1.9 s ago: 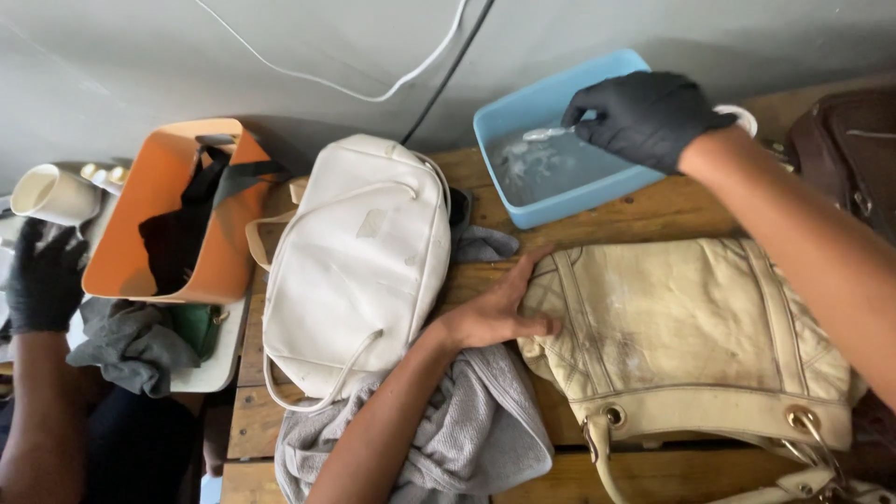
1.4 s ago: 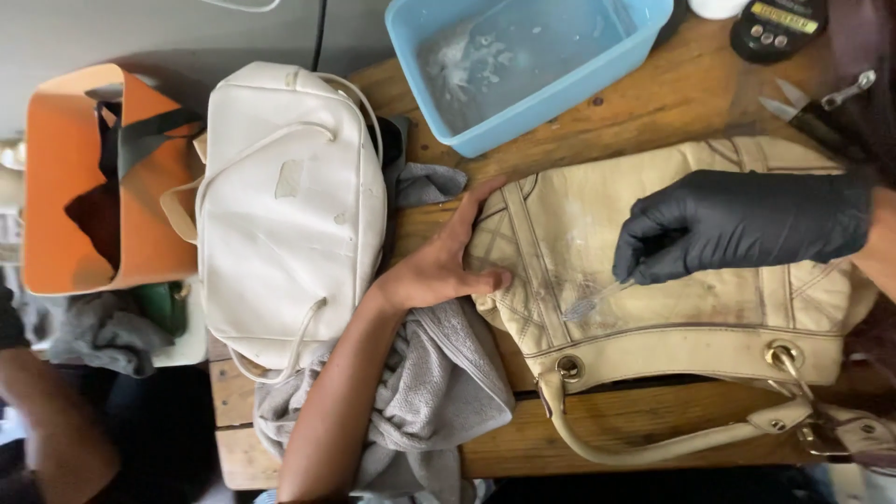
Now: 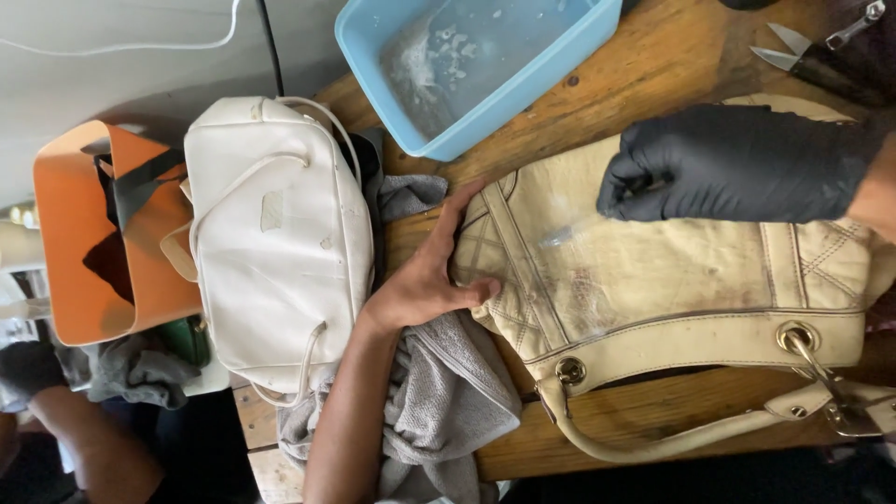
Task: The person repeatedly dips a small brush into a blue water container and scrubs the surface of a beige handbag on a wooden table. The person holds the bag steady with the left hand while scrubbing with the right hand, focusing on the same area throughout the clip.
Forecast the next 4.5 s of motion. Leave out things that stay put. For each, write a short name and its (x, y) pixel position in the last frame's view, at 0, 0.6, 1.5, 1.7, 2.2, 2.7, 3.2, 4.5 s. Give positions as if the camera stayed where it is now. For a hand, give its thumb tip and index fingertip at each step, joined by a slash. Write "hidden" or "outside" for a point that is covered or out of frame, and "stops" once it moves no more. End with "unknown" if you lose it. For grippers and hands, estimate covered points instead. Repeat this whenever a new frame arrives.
small clear toothbrush: (577, 228) (588, 277) (629, 266) (678, 229) (660, 251) (414, 69) (515, 116) (661, 156)
left hand: (497, 286)/(486, 181) (486, 314)/(473, 201) (478, 318)/(465, 201) (480, 312)/(475, 198) (484, 304)/(476, 194) (473, 317)/(462, 215) (475, 298)/(463, 219) (484, 296)/(479, 218)
right hand: (616, 213)/(622, 223) (616, 264)/(607, 261) (660, 257)/(653, 254) (713, 208)/(733, 198) (683, 238)/(674, 222) (418, 67)/(428, 62) (541, 121)/(539, 96) (690, 164)/(700, 145)

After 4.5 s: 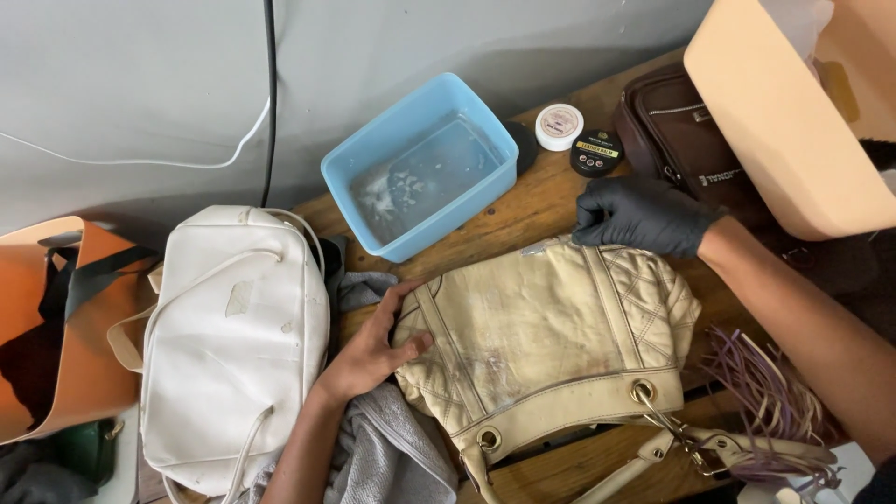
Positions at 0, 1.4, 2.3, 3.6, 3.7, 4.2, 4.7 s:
small clear toothbrush: (557, 242) (596, 276) (603, 298) (590, 313) (571, 240) (491, 185) (386, 171)
left hand: (431, 343)/(427, 283) (431, 338)/(427, 287) (399, 491)/(390, 459) (417, 293)/(403, 323) (418, 292)/(400, 323) (415, 294)/(399, 325) (415, 298)/(409, 317)
right hand: (576, 247)/(581, 236) (614, 270)/(627, 276) (625, 289)/(643, 294) (611, 300)/(646, 283) (601, 247)/(602, 243) (521, 187)/(509, 169) (390, 166)/(403, 167)

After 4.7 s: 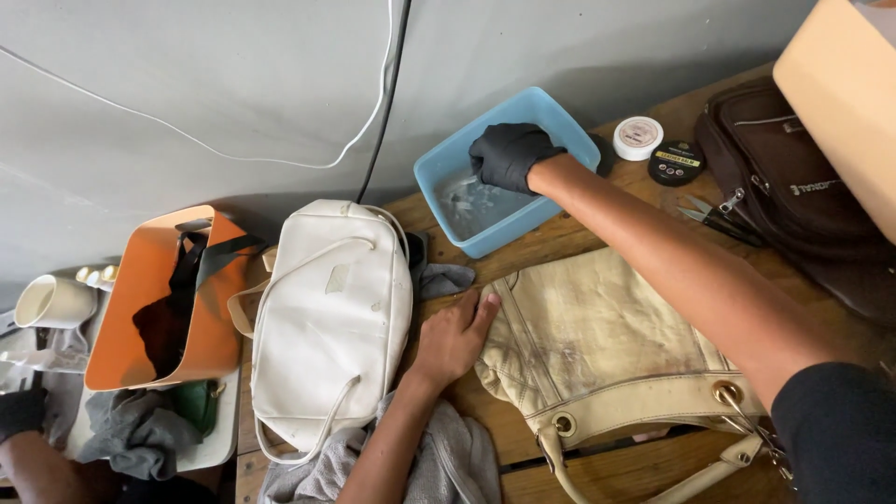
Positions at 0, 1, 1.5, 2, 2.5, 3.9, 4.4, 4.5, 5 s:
small clear toothbrush: (472, 179) (715, 363) (703, 366) (736, 363) (717, 369) (677, 357) (663, 370) (707, 363) (736, 366)
right hand: (476, 174)/(487, 176) (754, 369)/(749, 373) (733, 371)/(736, 381) (777, 372)/(786, 372) (759, 382)/(769, 383) (701, 353)/(724, 362) (695, 379)/(704, 382) (754, 380)/(758, 385) (784, 386)/(793, 391)

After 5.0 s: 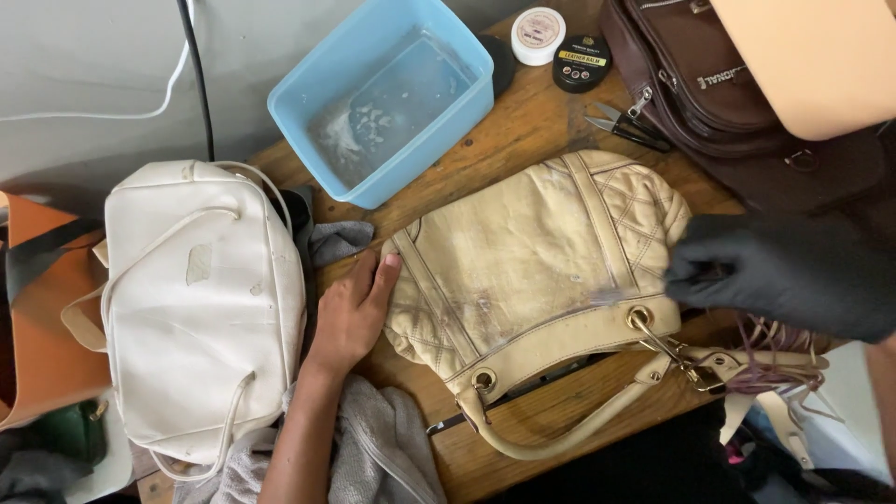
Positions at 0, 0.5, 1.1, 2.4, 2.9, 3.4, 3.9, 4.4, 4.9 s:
small clear toothbrush: (638, 290) (593, 304) (596, 299) (595, 295) (642, 232) (425, 124) (354, 129) (600, 229) (620, 227)
left hand: (392, 258)/(377, 290) (394, 261)/(381, 288) (396, 258)/(379, 292) (396, 261)/(378, 290) (396, 260)/(378, 293) (397, 257)/(393, 272) (395, 265)/(391, 278) (393, 263)/(376, 294) (402, 270)/(387, 296)
right hand: (682, 304)/(690, 306) (620, 309)/(641, 311) (632, 315)/(650, 319) (636, 307)/(641, 307) (675, 243)/(689, 239) (450, 134)/(458, 113) (364, 121)/(374, 117) (641, 237)/(623, 224) (656, 230)/(640, 227)

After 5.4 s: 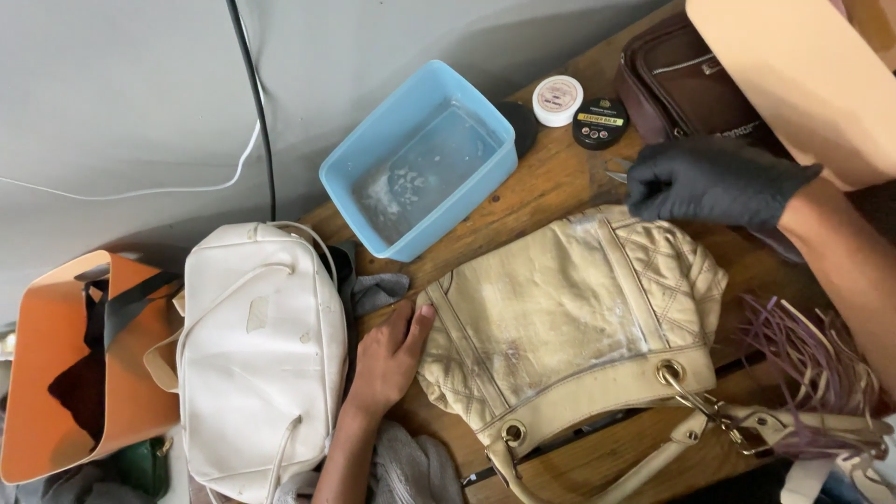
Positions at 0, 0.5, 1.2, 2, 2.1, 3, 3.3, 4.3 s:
small clear toothbrush: (613, 216) (577, 229) (504, 280) (564, 220) (546, 258) (558, 232) (510, 268) (543, 247)
right hand: (633, 217)/(633, 225) (605, 239)/(589, 214) (521, 283)/(518, 267) (584, 211)/(588, 216) (571, 245)/(581, 246) (580, 226)/(591, 220) (531, 263)/(539, 253) (569, 268)/(573, 270)

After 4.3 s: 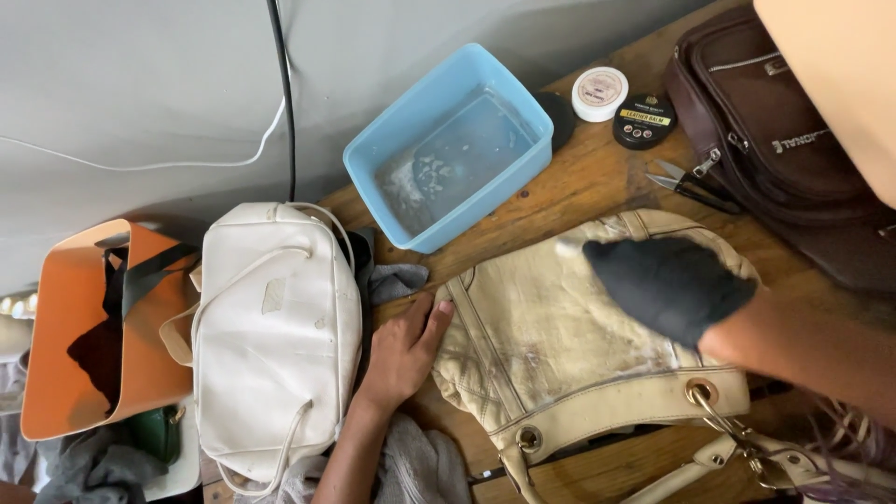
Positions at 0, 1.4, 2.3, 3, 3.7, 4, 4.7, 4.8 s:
small clear toothbrush: (580, 249) (432, 174) (553, 272) (523, 250) (556, 299) (558, 332) (548, 295) (561, 237)
left hand: (447, 305)/(427, 333) (440, 313)/(431, 326) (457, 327)/(449, 323) (453, 323)/(444, 327) (451, 321)/(435, 327) (449, 317)/(432, 331) (439, 307)/(435, 298) (440, 307)/(425, 319)
right hand: (606, 273)/(609, 275) (467, 169)/(479, 165) (576, 276)/(581, 264) (551, 258)/(555, 246) (586, 287)/(600, 292) (577, 317)/(603, 315) (582, 293)/(579, 283) (584, 228)/(611, 236)

